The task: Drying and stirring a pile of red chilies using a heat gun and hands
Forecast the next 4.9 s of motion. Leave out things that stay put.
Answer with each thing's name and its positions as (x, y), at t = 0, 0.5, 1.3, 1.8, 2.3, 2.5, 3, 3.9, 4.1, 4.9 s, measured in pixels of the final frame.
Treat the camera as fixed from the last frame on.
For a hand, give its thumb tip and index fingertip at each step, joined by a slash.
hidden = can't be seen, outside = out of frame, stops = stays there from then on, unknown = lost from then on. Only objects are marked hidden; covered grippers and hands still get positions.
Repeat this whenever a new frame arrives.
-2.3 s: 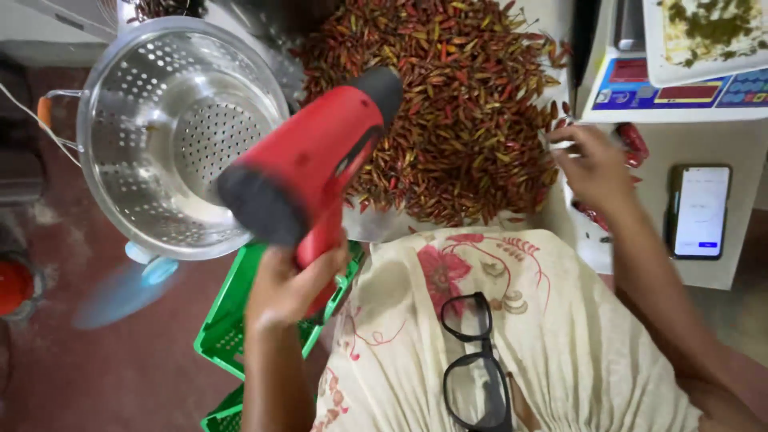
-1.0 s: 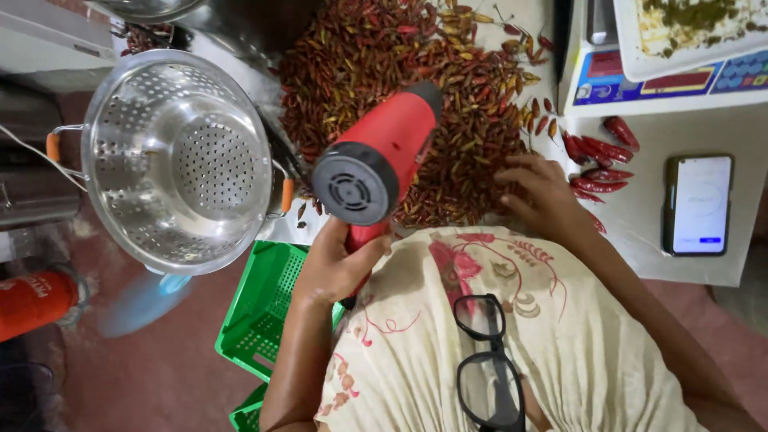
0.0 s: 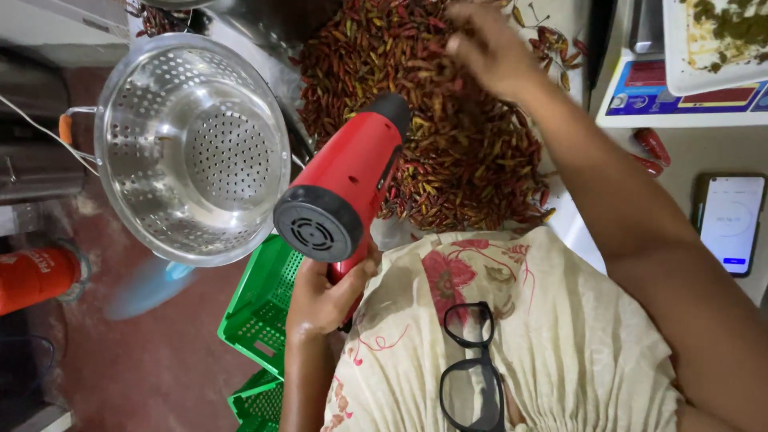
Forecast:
red heat gun: (346, 182) (314, 182) (291, 191) (271, 186) (281, 175) (315, 168) (311, 175) (288, 177) (287, 174) (291, 164)
pile of small red chilies: (426, 120) (422, 120) (420, 122) (415, 125) (428, 118) (429, 116) (416, 124) (406, 121) stops
left hand: (371, 262)/(372, 264) (352, 258)/(350, 254) (330, 268)/(327, 266) (319, 261)/(320, 250) (322, 252)/(322, 247) (342, 251)/(338, 239) (342, 254)/(343, 250) (325, 256)/(324, 254) (322, 253)/(323, 243) (324, 242)/(324, 232)
right hand: (451, 47)/(454, 6) (421, 80)/(414, 48) (371, 84)/(376, 54) (431, 139)/(406, 104) (475, 72)/(493, 42) (457, 71)/(492, 28) (423, 100)/(413, 62) (390, 80)/(384, 32) (389, 95)/(387, 10) (377, 100)/(358, 51)

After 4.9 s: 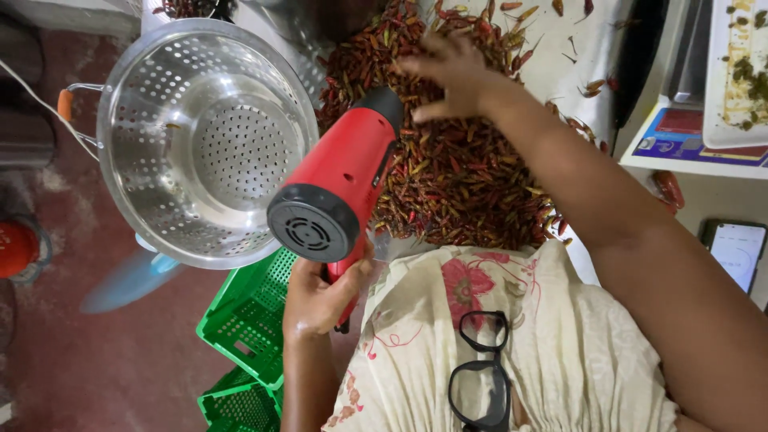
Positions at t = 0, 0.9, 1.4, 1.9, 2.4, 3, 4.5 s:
red heat gun: (337, 178) (328, 196) (372, 194) (371, 165) (380, 90) (400, 125) (410, 148)
pile of small red chilies: (438, 138) (443, 139) (441, 130) (453, 130) (469, 142) (474, 141) (464, 127)
left hand: (365, 262)/(364, 251) (352, 274)/(354, 263) (375, 272)/(376, 258) (386, 248)/(383, 231) (410, 180)/(395, 141) (423, 215)/(407, 173) (422, 234)/(413, 212)
right hand: (417, 116)/(402, 64) (460, 46)/(444, 21) (449, 65)/(465, 29) (500, 71)/(497, 45) (577, 139)/(574, 130) (546, 151)/(550, 130) (503, 46)/(491, 30)

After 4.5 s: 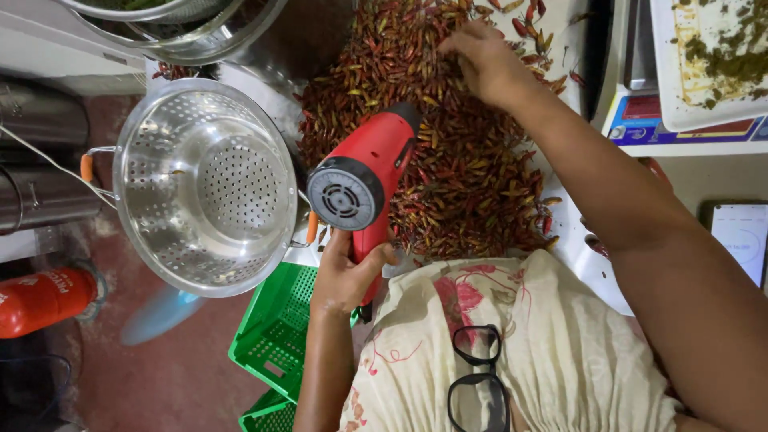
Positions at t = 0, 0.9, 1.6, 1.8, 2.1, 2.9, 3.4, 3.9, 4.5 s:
red heat gun: (366, 168) (394, 182) (349, 184) (327, 186) (312, 196) (311, 214) (344, 209) (352, 184) (327, 204)
pile of small red chilies: (432, 138) (435, 137) (426, 142) (419, 145) (422, 144) (413, 150) (421, 140) (424, 139) (417, 138)
left hand: (386, 247)/(379, 227) (404, 265)/(397, 242) (371, 265)/(367, 248) (363, 263)/(353, 244) (354, 269)/(344, 253) (346, 284)/(341, 267) (366, 289)/(366, 273) (374, 262)/(368, 240) (357, 274)/(353, 261)
right hand: (457, 57)/(440, 46) (482, 136)/(487, 73) (473, 87)/(477, 54) (421, 109)/(416, 72) (451, 57)/(450, 30) (419, 118)/(406, 81) (497, 59)/(481, 55) (450, 121)/(431, 106) (373, 79)/(359, 53)

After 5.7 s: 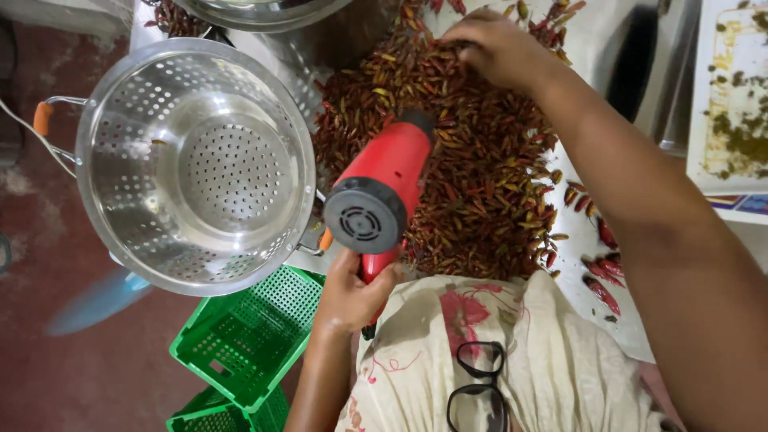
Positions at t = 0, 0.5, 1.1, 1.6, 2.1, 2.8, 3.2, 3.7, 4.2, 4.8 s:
red heat gun: (382, 186) (393, 173) (377, 198) (411, 201) (381, 208) (509, 192) (513, 223) (551, 265) (575, 278) (573, 281)
pile of small red chilies: (446, 150) (460, 159) (463, 160) (468, 149) (465, 148) (508, 199) stops
left hand: (397, 268)/(392, 250) (406, 258)/(399, 233) (396, 280)/(387, 251) (418, 284)/(412, 257) (400, 292)/(395, 271) (492, 276)/(489, 244) (494, 304)/(490, 266) (522, 340)/(513, 267) (527, 342)/(530, 270) (523, 343)/(530, 271)
right hand: (465, 54)/(448, 41) (528, 92)/(521, 69) (515, 84)/(514, 48) (491, 126)/(494, 80) (476, 88)/(477, 42) (572, 241)/(565, 241) (569, 254)/(567, 255) (551, 251)/(548, 244) (553, 274)/(553, 253) (552, 272)/(557, 239)

